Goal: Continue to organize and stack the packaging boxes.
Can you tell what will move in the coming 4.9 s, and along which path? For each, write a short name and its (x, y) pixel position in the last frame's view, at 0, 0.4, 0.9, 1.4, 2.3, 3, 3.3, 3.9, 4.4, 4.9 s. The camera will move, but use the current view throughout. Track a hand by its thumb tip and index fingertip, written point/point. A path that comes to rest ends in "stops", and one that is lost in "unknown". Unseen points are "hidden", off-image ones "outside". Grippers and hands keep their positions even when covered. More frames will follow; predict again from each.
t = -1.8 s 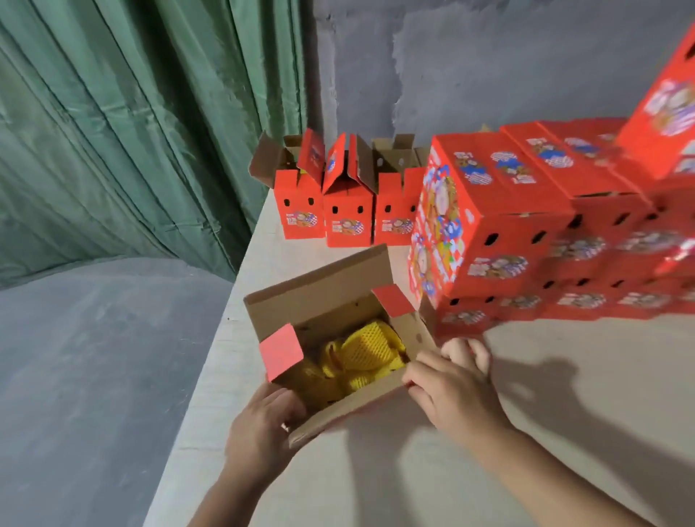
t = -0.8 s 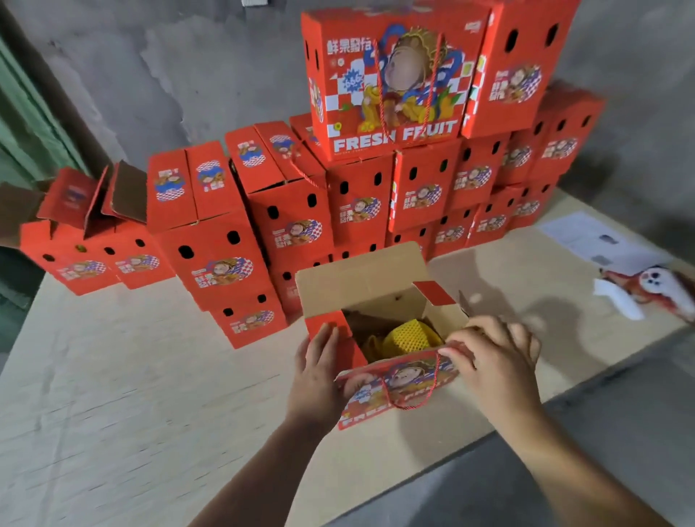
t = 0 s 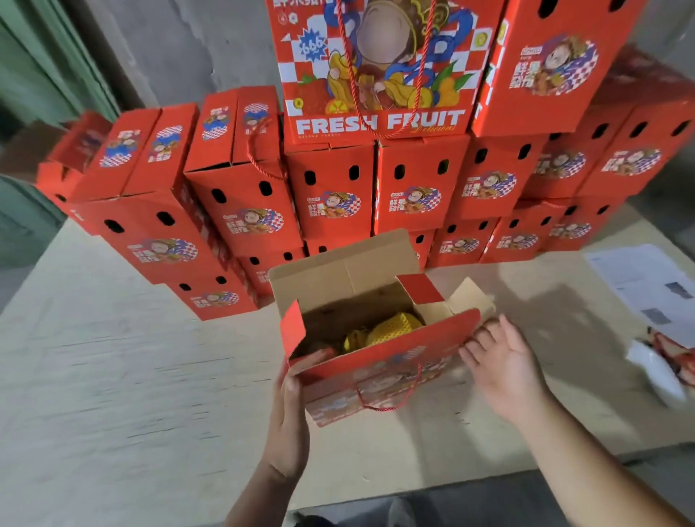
red fresh fruit gift box: (369, 348) (381, 341) (370, 342) (375, 345) (366, 364) (355, 366) (355, 365) (358, 374) (357, 373) (359, 354)
left hand: (299, 365)/(330, 351) (300, 368)/(315, 341) (326, 347)/(304, 320) (361, 389)/(336, 331) (345, 344)/(329, 303) (339, 347)/(330, 305) (341, 339)/(330, 303) (341, 348)/(326, 306) (342, 348)/(324, 307) (340, 334)/(321, 301)
right hand: (492, 316)/(465, 312) (454, 349)/(440, 326) (429, 317)/(422, 286) (421, 230)/(408, 246) (404, 348)/(396, 306) (391, 353)/(387, 309) (395, 336)/(393, 299) (383, 339)/(384, 298) (377, 347)/(382, 300) (355, 398)/(374, 335)

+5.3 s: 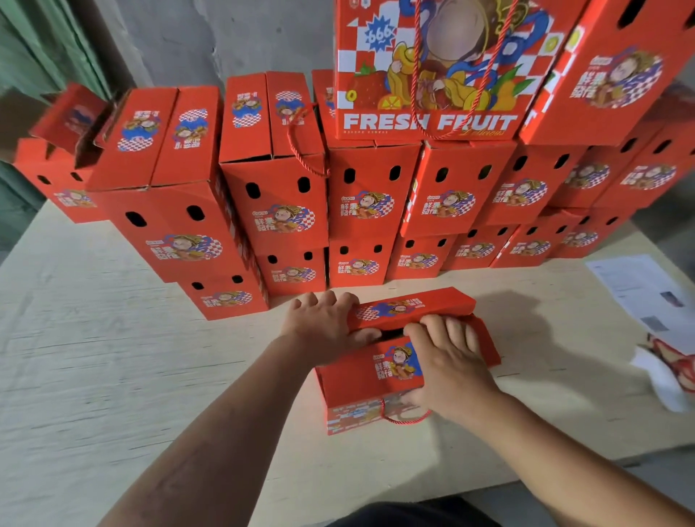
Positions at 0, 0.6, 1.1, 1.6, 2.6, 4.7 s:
red fresh fruit gift box: (396, 359) (392, 355) (394, 355) (391, 350) (397, 351) (412, 338)
left hand: (379, 333)/(351, 302) (382, 335)/(355, 301) (397, 423)/(368, 337) (355, 335)/(363, 357) (389, 235)/(401, 245) (382, 427)/(376, 392)
right hand: (399, 408)/(411, 341) (425, 348)/(447, 297) (437, 372)/(448, 331) (476, 320)/(477, 346) (431, 319)/(427, 325) outside/(655, 287)

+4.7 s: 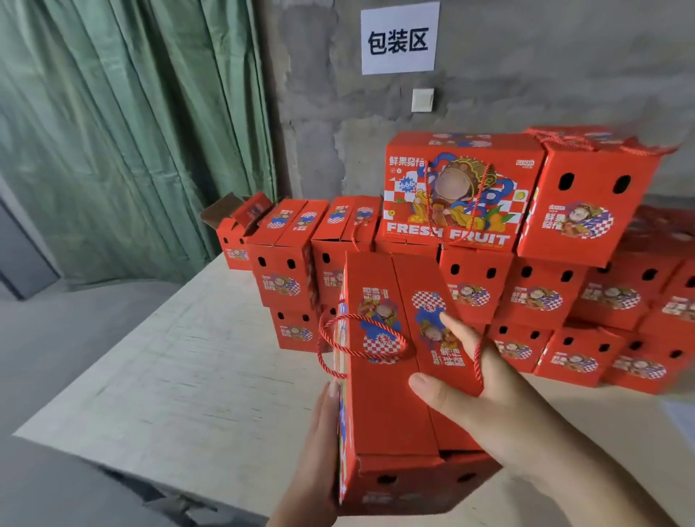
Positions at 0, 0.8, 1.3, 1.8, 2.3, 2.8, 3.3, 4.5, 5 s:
red fresh fruit gift box: (404, 380) (308, 187) (323, 203) (345, 199) stops
red fresh fruit gift box: (239, 230) (239, 230) (239, 230) (239, 230) (239, 230) (239, 230) (237, 226) (196, 277) (195, 346)
left hand: (339, 389)/(349, 381) (258, 174)/(265, 163) (276, 224)/(275, 209) (226, 265)/(250, 265) (175, 243)/(186, 234) (191, 202)/(200, 198) (230, 228)/(228, 212) (176, 304)/(174, 300) (169, 400)/(183, 387)
right hand: (418, 381)/(441, 301) (274, 123)/(284, 119) (292, 208)/(329, 192) (243, 282)/(254, 248) (175, 262)/(179, 225) (192, 220)/(217, 197) (240, 243)/(235, 217) (184, 298)/(182, 265) (175, 396)/(161, 346)

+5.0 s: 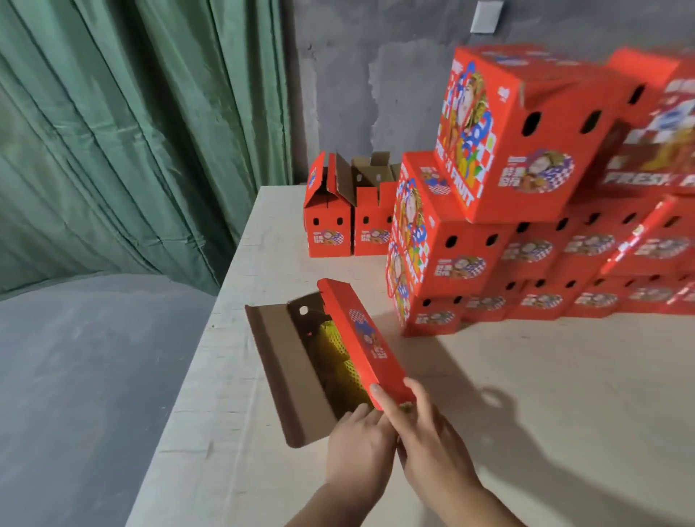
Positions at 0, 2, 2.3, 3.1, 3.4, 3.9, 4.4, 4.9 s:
red fresh fruit gift box: (342, 364) (599, 381) (582, 387) (582, 381) (579, 383) (591, 396) (594, 395) (601, 376)
left hand: (392, 451)/(402, 428) (663, 313)/(650, 315) (603, 356)/(587, 340) (580, 341)/(563, 298) (582, 342)/(559, 305) (567, 327)/(558, 318) (559, 347)/(557, 327) (604, 370)/(580, 356)
right hand: (403, 445)/(371, 385) (689, 352)/outside (678, 358)/outside (665, 355)/outside (660, 355)/(677, 319) outside/(690, 328) outside outside

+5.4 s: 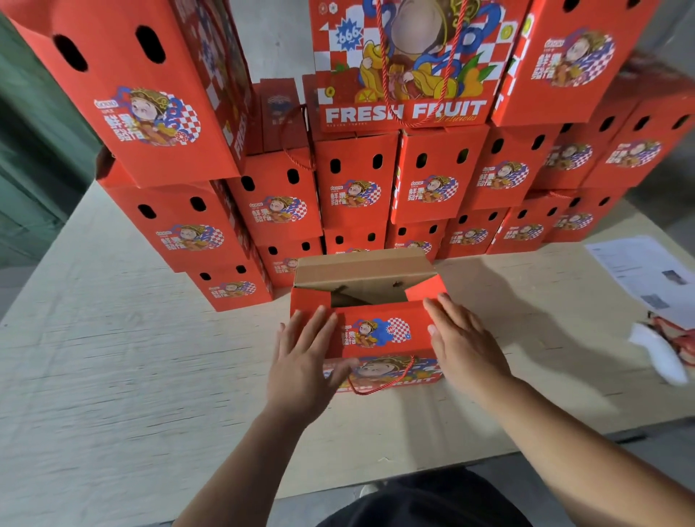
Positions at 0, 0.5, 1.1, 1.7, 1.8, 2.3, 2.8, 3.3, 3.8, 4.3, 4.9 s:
red fresh fruit gift box: (371, 329) (375, 328) (373, 332) (375, 330) (374, 330) (370, 330) (370, 330) (375, 335) (368, 336) (375, 346) (381, 347)
left hand: (354, 355)/(334, 314) (355, 361)/(334, 307) (352, 361)/(328, 320) (350, 313)/(331, 271) (355, 313)/(333, 269) (337, 305)/(328, 281) (350, 337)/(330, 316) (363, 369)/(335, 318) (372, 358)/(354, 357) (402, 377)/(391, 341) (395, 345)/(352, 304)
right hand: (429, 327)/(426, 300) (418, 310)/(431, 283) (402, 304)/(403, 277) (393, 313)/(391, 271) (388, 318)/(391, 270) (394, 311)/(401, 273) (391, 348)/(396, 322) (390, 371)/(411, 306) (383, 305)/(425, 276) (371, 321)/(393, 279) (402, 346)/(398, 294)

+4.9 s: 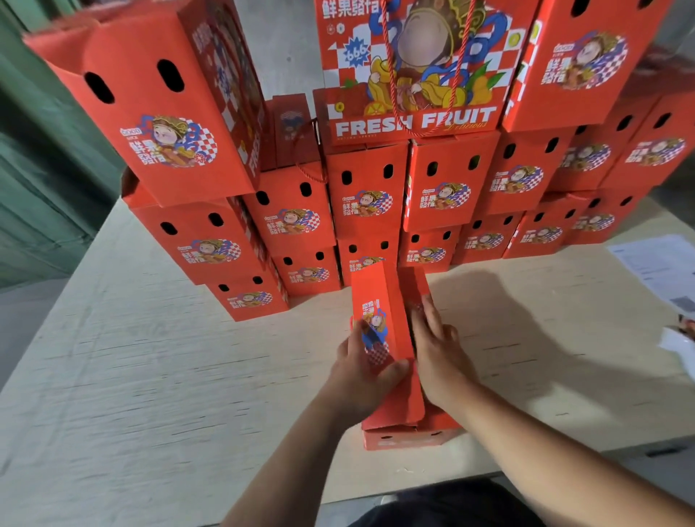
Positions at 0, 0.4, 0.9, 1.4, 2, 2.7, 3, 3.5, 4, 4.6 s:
red fresh fruit gift box: (396, 356) (403, 355) (410, 355) (407, 352) (411, 352) (437, 344) (437, 344) (439, 363) (440, 361) (438, 369)
left hand: (410, 355)/(366, 314) (412, 367)/(368, 311) (403, 321)/(386, 276) (411, 333)/(386, 290) (396, 319)/(381, 284) (443, 331)/(407, 291) (413, 375)/(411, 302) (437, 399)/(402, 337) (435, 393)/(418, 301) (406, 391)/(385, 323)
right hand: (417, 355)/(412, 303) (437, 324)/(433, 315) (441, 326)/(432, 328) (433, 326)/(430, 322) (432, 330)/(429, 333) (434, 294)/(430, 273) (430, 305)/(435, 274) (422, 330)/(428, 293) (441, 325)/(431, 292) (476, 347)/(440, 322)

